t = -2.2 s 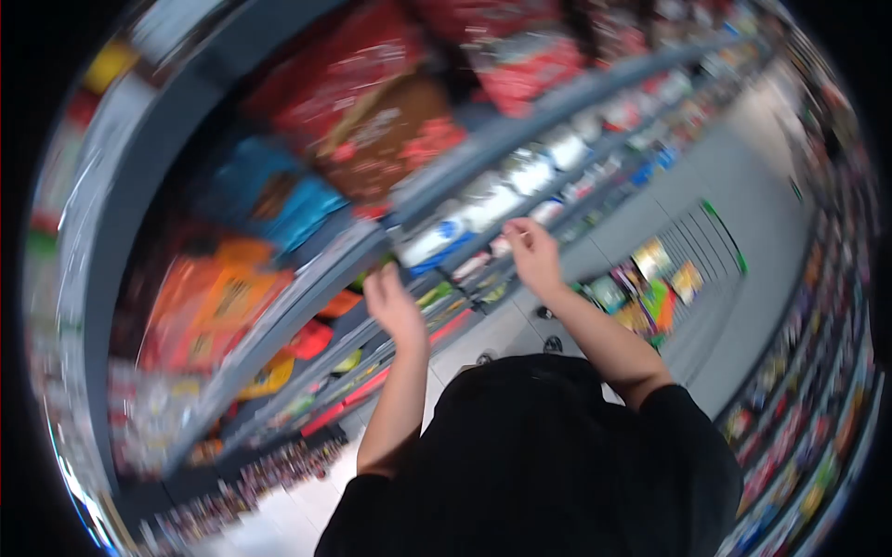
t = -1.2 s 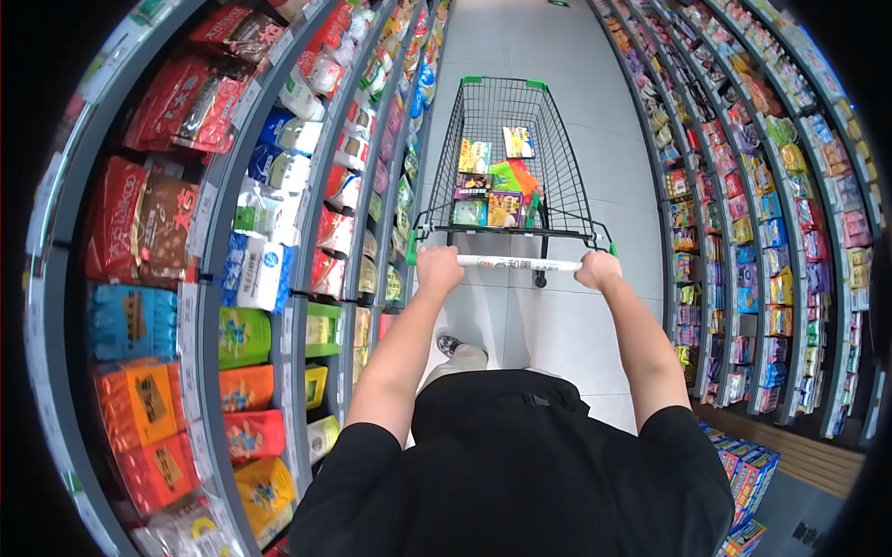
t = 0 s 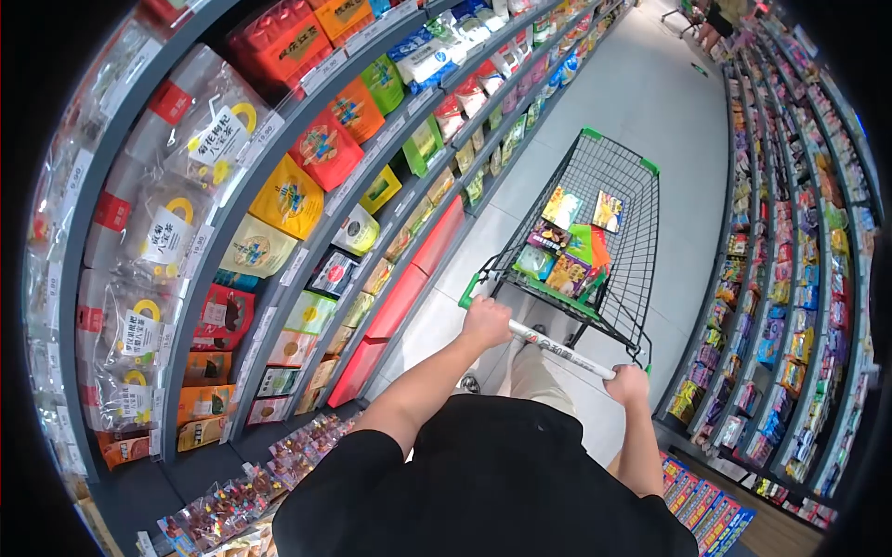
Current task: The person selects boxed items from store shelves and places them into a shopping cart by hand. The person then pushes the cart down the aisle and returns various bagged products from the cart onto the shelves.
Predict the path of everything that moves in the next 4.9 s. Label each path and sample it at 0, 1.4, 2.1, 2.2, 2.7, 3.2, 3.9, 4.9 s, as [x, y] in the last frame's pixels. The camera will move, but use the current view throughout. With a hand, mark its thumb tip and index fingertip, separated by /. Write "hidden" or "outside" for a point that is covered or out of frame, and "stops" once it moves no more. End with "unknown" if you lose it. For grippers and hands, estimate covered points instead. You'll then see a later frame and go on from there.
shopping cart with green trim: [585, 244] [606, 125] [621, 80] [624, 76] [639, 62] [638, 61] [644, 50] [644, 50]
green and clear bag of white sugar: [534, 260] [534, 260] [534, 260] [534, 260] [534, 260] [608, 94] [632, 16] outside
left hand: [503, 325]/[500, 320] [546, 161]/[543, 157] [580, 88]/[579, 86] [587, 81]/[586, 78] [615, 63]/[613, 59] [621, 56]/[622, 53] [629, 12]/[624, 15] outside
right hand: [610, 380]/[612, 375] [639, 210]/[641, 215] [656, 127]/[659, 133] [659, 118]/[664, 124] [633, 71]/[632, 76] [606, 86]/[615, 97] [635, 12]/[631, 16] outside

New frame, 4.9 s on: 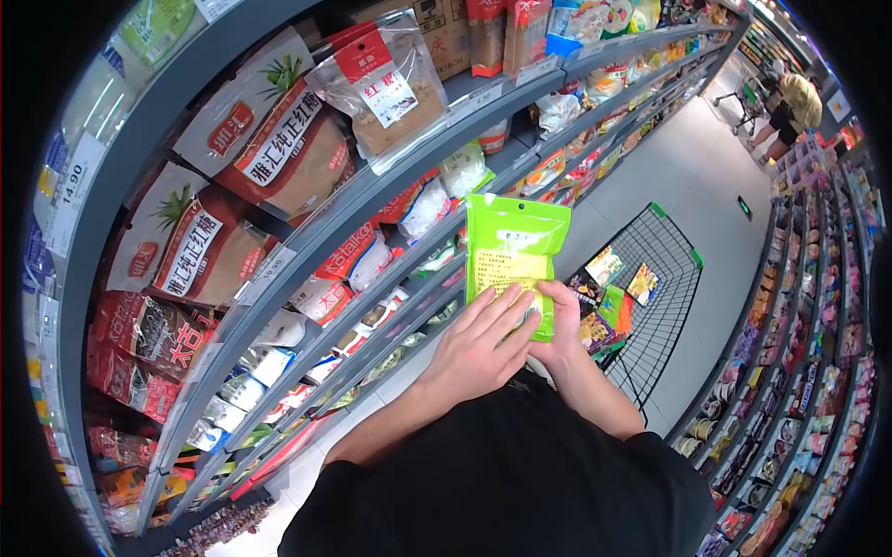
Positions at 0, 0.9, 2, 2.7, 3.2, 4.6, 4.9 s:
shopping cart with green trim: [630, 299] [630, 299] [630, 299] [629, 309] [628, 313] [500, 452] [470, 485]
green and clear bag of white sugar: [513, 265] [490, 312] [468, 173] [463, 159] stops
left hand: [525, 348]/[536, 318] [471, 316]/[479, 312] [458, 329]/[467, 329] [528, 365]/[526, 358] [537, 372]/[529, 360] [373, 489]/[370, 480] [351, 511]/[348, 505]
right hand: [544, 283]/[506, 267] [509, 320]/[501, 306] [486, 163]/[494, 144] [599, 440]/[609, 437] [601, 443]/[602, 442] [446, 556]/[451, 552] outside

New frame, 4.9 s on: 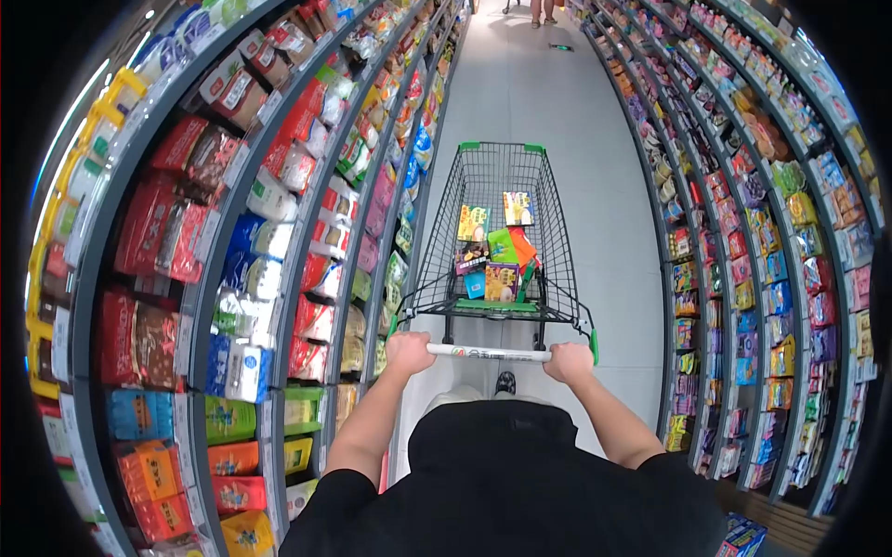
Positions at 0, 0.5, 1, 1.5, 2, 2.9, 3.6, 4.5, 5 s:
shopping cart with green trim: [499, 244] [492, 324] [480, 381] [482, 377] [483, 359] [465, 378] stops
bright green tea pouch: [502, 246] [502, 246] [502, 246] [502, 246] [487, 355] [343, 525] [318, 550] [276, 477] [242, 438]
left hand: [429, 350]/[422, 347] [425, 439]/[421, 435] [414, 508]/[409, 503] [412, 515]/[409, 511] [410, 511]/[408, 504] [269, 541]/[281, 530] outside [268, 513]/[263, 504] [240, 457]/[239, 456]
right hand: [553, 361]/[556, 359] [546, 452]/[552, 447] [526, 517]/[536, 509] [505, 390]/[516, 390] [486, 375]/[498, 372] outside/[326, 553] [298, 553]/outside [277, 484]/[270, 469] [243, 429]/[244, 412]

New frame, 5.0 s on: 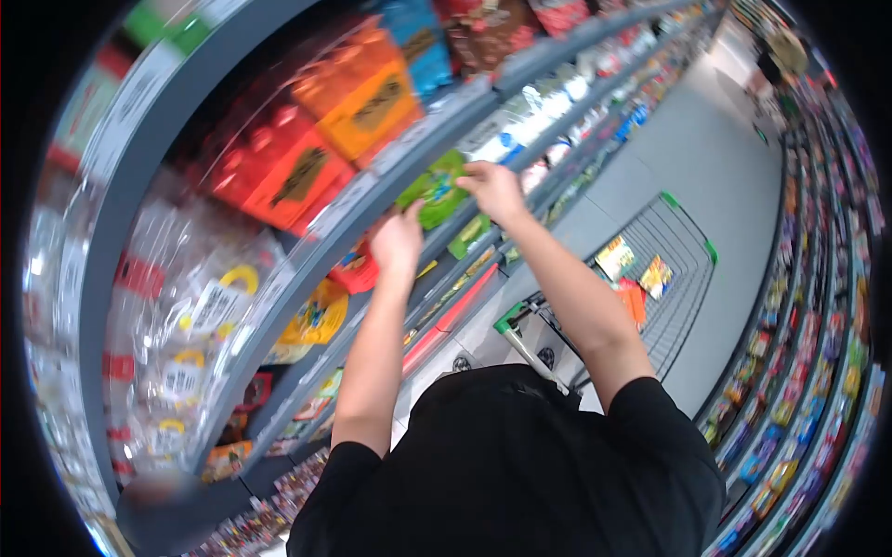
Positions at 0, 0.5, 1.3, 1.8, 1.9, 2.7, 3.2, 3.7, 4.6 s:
shopping cart with green trim: [634, 292] [634, 292] [652, 290] [647, 301] [643, 310] [524, 460] outside outside [551, 432]
bright green tea pouch: [435, 191] [446, 176] [426, 201] stops
orange tea pouch: [631, 302] [631, 302] [629, 303] [624, 304] [629, 307] [472, 471] [397, 532] [382, 550] [403, 522]
left hand: [414, 207]/[404, 208] [441, 194]/[427, 214] [586, 384]/[572, 380] [576, 410]/[551, 408] [567, 422]/[540, 421] [484, 481]/[501, 455] [390, 543]/[396, 525] [375, 549]/[387, 537] [385, 525]/[386, 512]
right hand: [457, 181]/[466, 170] [526, 270]/[523, 265] [629, 315]/[631, 324] [627, 314]/[629, 319] [634, 315]/[637, 318] [508, 468]/[511, 461] [418, 548]/[419, 535] outside [480, 487]/[491, 480]

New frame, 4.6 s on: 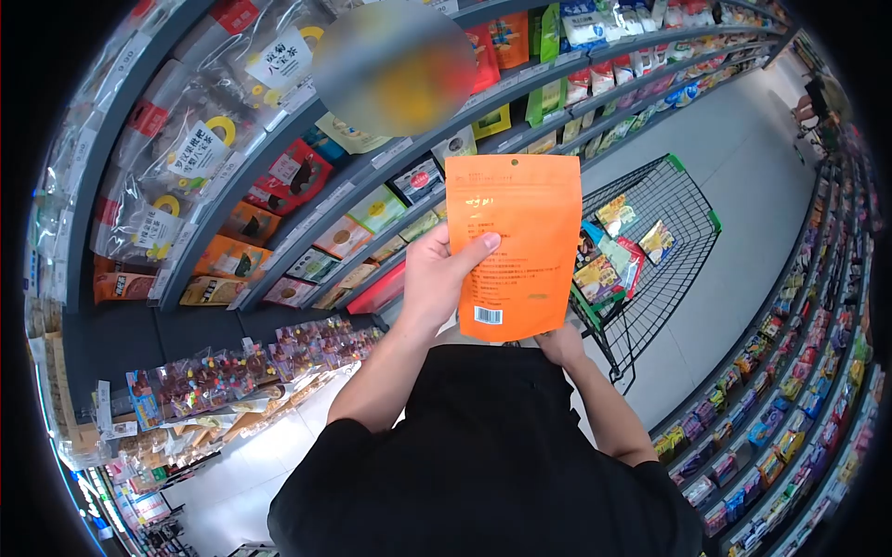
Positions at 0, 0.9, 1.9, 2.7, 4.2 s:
shopping cart with green trim: [627, 258] [662, 175] [687, 117] [687, 117] [691, 201]
orange tea pouch: [511, 248] [541, 88] [515, 43] [514, 50] [517, 41]
left hand: [491, 239]/[495, 224] [531, 72]/[531, 70] [503, 42]/[491, 45] [499, 49]/[488, 51] [590, 218]/[587, 215]
right hand: [536, 333]/[545, 331] [615, 253]/[628, 252] [528, 28]/[539, 23] [526, 20]/[528, 30] [654, 329]/[655, 333]

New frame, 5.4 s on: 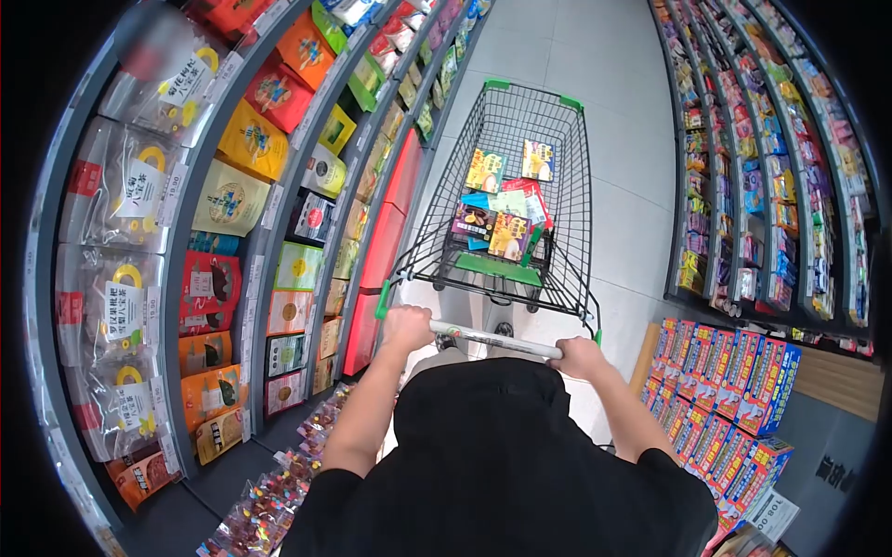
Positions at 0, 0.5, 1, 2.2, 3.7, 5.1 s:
shopping cart with green trim: [509, 202] [510, 177] [511, 153] [502, 161] stops
pale cream-green tea pouch: [510, 202] [511, 185] [500, 180] [343, 238] [312, 264] [238, 203]
left hand: [427, 329]/[422, 323] [430, 317]/[429, 313] [428, 276]/[421, 278] [335, 248]/[352, 233] [282, 253]/[297, 242] [236, 225]/[229, 228]
right hand: [550, 363]/[563, 358] [520, 200]/[528, 201] [517, 196]/[521, 197] [379, 228]/[380, 220] [311, 267]/[315, 257] [438, 236]/[435, 225]

